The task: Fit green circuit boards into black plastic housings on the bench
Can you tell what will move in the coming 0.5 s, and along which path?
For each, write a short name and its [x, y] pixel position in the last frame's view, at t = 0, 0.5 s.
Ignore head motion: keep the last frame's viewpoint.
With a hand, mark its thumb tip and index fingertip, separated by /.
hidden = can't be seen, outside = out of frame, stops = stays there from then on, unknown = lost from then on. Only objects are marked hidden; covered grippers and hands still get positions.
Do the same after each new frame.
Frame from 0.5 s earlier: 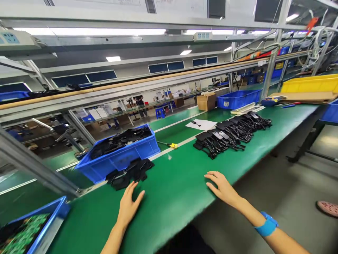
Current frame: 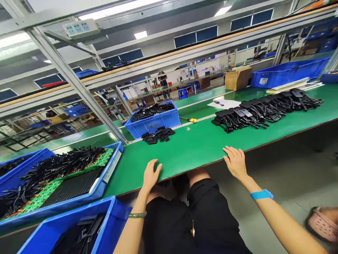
left hand: [162, 164]/[159, 160] [160, 177]/[166, 164]

